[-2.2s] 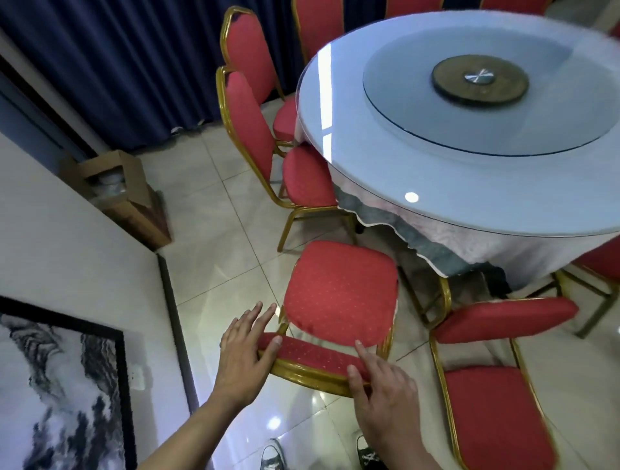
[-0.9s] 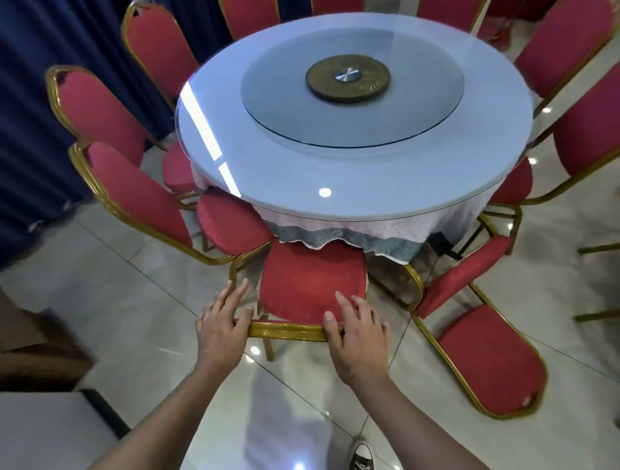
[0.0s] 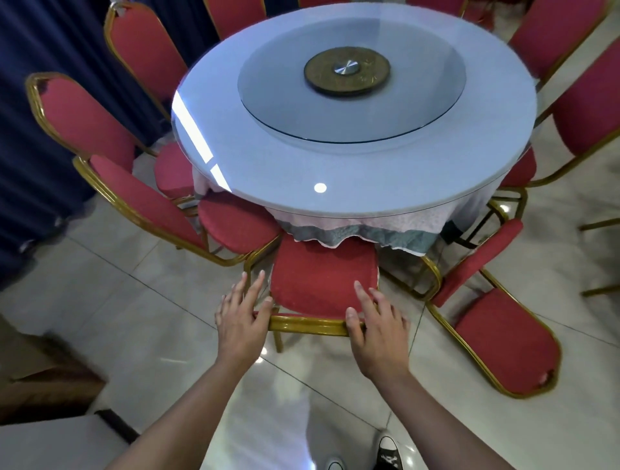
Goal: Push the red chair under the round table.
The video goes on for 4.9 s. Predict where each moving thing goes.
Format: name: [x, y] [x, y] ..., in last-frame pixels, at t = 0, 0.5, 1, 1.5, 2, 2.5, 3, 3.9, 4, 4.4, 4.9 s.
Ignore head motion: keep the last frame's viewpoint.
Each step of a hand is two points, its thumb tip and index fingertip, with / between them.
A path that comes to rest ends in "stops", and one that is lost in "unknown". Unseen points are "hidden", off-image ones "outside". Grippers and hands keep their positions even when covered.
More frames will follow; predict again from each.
red chair with gold frame: [322, 291] [312, 283] stops
left hand: [268, 298]/[263, 272] [278, 298]/[276, 271] [386, 322]/[376, 286] outside/[608, 323] outside outside outside outside outside/[608, 338] [562, 365]/[540, 351] [521, 369]/[502, 360]
right hand: [352, 307]/[358, 285] [356, 310]/[363, 278] [484, 330]/[481, 291] outside outside outside outside outside outside [584, 336]/[572, 320] [549, 343]/[545, 324]

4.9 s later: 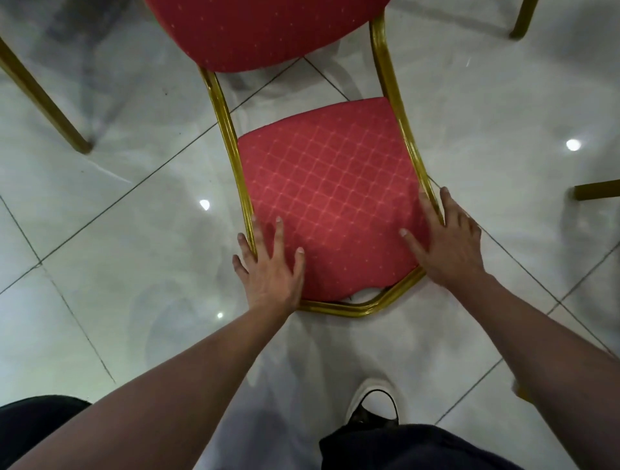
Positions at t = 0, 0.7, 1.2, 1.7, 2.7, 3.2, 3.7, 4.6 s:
red chair with gold frame: [305, 102] [296, 96] [273, 40] hidden hidden hidden hidden hidden
left hand: [300, 248]/[276, 220] [287, 253]/[258, 221] [244, 294]/[202, 239] unknown
right hand: [403, 229]/[424, 191] [383, 234]/[413, 194] [424, 262]/[474, 193] unknown

